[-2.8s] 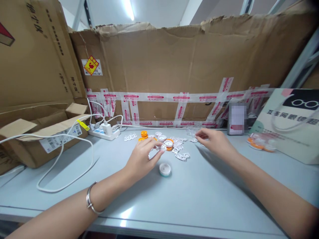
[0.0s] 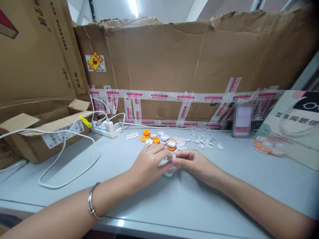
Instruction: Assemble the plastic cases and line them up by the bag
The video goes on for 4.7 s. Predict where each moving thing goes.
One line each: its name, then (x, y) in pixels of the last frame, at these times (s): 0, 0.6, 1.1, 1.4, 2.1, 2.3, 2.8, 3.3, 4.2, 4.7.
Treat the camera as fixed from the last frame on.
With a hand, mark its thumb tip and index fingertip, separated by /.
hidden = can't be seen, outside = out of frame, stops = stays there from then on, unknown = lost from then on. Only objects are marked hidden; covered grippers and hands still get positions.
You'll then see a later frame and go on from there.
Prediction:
white and teal round case base: (169, 173) (169, 173) (169, 170) (169, 169) (168, 169) (168, 169) (168, 170) (170, 170) (169, 170) (169, 159)
white perforated lens basket: (172, 158) (173, 156) (171, 163) (171, 163) (170, 162) (169, 163) (168, 165) (170, 165) (169, 165) (168, 154)
clear plastic case cover: hidden hidden hidden hidden hidden hidden hidden hidden (209, 134) (195, 130)
left hand: (173, 161)/(172, 159) (173, 159)/(174, 155) (170, 180)/(166, 167) (170, 176)/(166, 168) (169, 175)/(166, 168) (169, 175)/(166, 168) (168, 176)/(166, 169) (171, 176)/(168, 169) (173, 180)/(167, 168) (172, 167)/(169, 162)
right hand: (174, 161)/(168, 159) (173, 157)/(168, 157) (172, 163)/(166, 161) (173, 164)/(165, 159) (172, 165)/(166, 159) (171, 167)/(170, 166) (170, 167)/(169, 170) (171, 168)/(172, 170) (205, 136)/(205, 133) (197, 128)/(197, 126)

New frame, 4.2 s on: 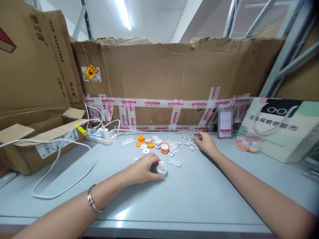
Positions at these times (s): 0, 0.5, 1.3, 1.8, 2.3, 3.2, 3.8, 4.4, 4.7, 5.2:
white and teal round case base: (161, 170) (161, 160) (163, 163) (163, 166) (163, 164) (166, 163) (165, 162) (166, 159) stops
white perforated lens basket: (161, 165) (161, 156) (163, 159) (163, 161) (163, 160) (165, 155) (165, 157) (166, 151) stops
clear plastic case cover: (196, 136) (183, 133) (167, 149) (166, 156) (164, 157) (165, 154) (166, 154) (166, 150) stops
left hand: (166, 179)/(160, 169) (165, 167)/(161, 163) (166, 171)/(164, 167) (167, 171)/(166, 166) (166, 168)/(167, 167) (169, 163)/(170, 165) (168, 164)/(170, 161) (167, 158)/(169, 158) (169, 168)/(167, 165) (169, 167)/(169, 163)
right hand: (194, 138)/(194, 136) (184, 131)/(185, 130) (169, 153)/(168, 150) (167, 159)/(165, 156) (167, 161)/(164, 156) (170, 150)/(164, 149) (167, 156)/(171, 154) (167, 162)/(164, 143) (168, 165)/(166, 146) (171, 161)/(169, 145)

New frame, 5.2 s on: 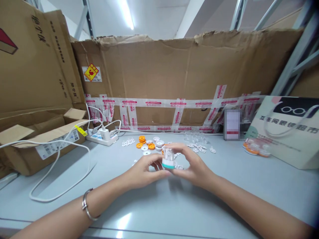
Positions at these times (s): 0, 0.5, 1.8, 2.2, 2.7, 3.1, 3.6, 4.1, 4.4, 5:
white and teal round case base: (168, 164) (219, 136) (211, 139) (209, 140) (207, 139) (207, 139) (206, 140) (233, 144) stops
clear plastic case cover: (168, 154) (221, 133) (214, 137) (211, 137) (209, 137) (210, 136) (209, 137) (235, 139) (232, 139) (231, 139)
left hand: (170, 174)/(170, 169) (167, 171)/(169, 170) (167, 175)/(170, 175) (167, 182)/(170, 181) (165, 194)/(169, 190) (164, 178)/(167, 179) (164, 176)/(166, 178) (162, 173)/(165, 175) (161, 170)/(164, 173) (124, 139)/(126, 141)
right hand: (172, 167)/(169, 149) (211, 136)/(215, 132) (211, 138)/(212, 133) (208, 141)/(211, 132) (204, 141)/(208, 133) (208, 138)/(211, 131) (210, 136)/(213, 133) (234, 139)/(239, 136) (229, 134)/(237, 134) (188, 138)/(194, 144)

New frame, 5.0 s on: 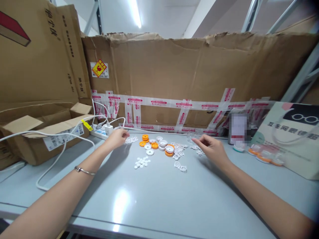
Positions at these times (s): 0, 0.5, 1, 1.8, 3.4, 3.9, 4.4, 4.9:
small white plastic spindle: (128, 141) (130, 140) (170, 178) (166, 177) (166, 177) hidden hidden hidden
white round plastic disc: hidden hidden hidden hidden (167, 165) (166, 176) (164, 175) (163, 175)
small white gear: hidden hidden hidden hidden hidden hidden (147, 153) (162, 170)
left hand: (129, 136)/(130, 138) (134, 138)/(133, 140) (170, 174)/(170, 173) (124, 150)/(125, 151) (125, 149)/(126, 151) (127, 150)/(128, 151) (145, 154)/(147, 156) (161, 169)/(162, 171)
right hand: (194, 139)/(200, 146) (193, 140)/(196, 148) (190, 141)/(194, 149) (186, 145)/(186, 149) (173, 171)/(172, 174) (172, 176)/(168, 182) unknown

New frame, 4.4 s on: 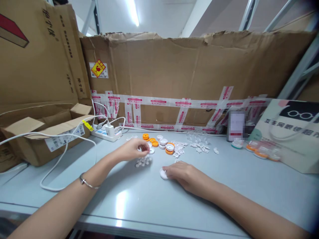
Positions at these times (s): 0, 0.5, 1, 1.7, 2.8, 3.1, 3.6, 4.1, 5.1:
small white gear: (148, 152) (163, 168) (166, 169) (165, 169) (164, 168) (164, 168) (164, 168) (164, 169) hidden
small white gear: hidden hidden hidden hidden hidden hidden hidden (142, 158) (163, 168)
left hand: (146, 153)/(148, 154) (162, 167)/(163, 169) (163, 169)/(165, 172) (163, 171)/(166, 174) (161, 173)/(166, 174) (161, 173)/(165, 176) (139, 145)/(141, 145) (141, 159)/(143, 157) (160, 169)/(163, 173)

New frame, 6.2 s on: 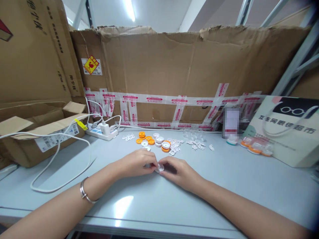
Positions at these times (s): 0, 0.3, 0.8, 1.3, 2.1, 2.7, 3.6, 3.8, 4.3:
small white gear: hidden hidden hidden (141, 158) (141, 156) (164, 158) (161, 170) stops
left hand: (154, 167)/(158, 170) (154, 169)/(158, 173) (147, 149)/(150, 150) (141, 156)/(143, 157) (138, 155)/(139, 157) (163, 159)/(163, 160) (161, 177)/(160, 168) stops
right hand: (162, 173)/(158, 167) (162, 173)/(158, 168) (162, 173)/(159, 167) (162, 175)/(159, 167) (161, 170)/(161, 162) (168, 161)/(164, 160) (164, 170)/(159, 172) stops

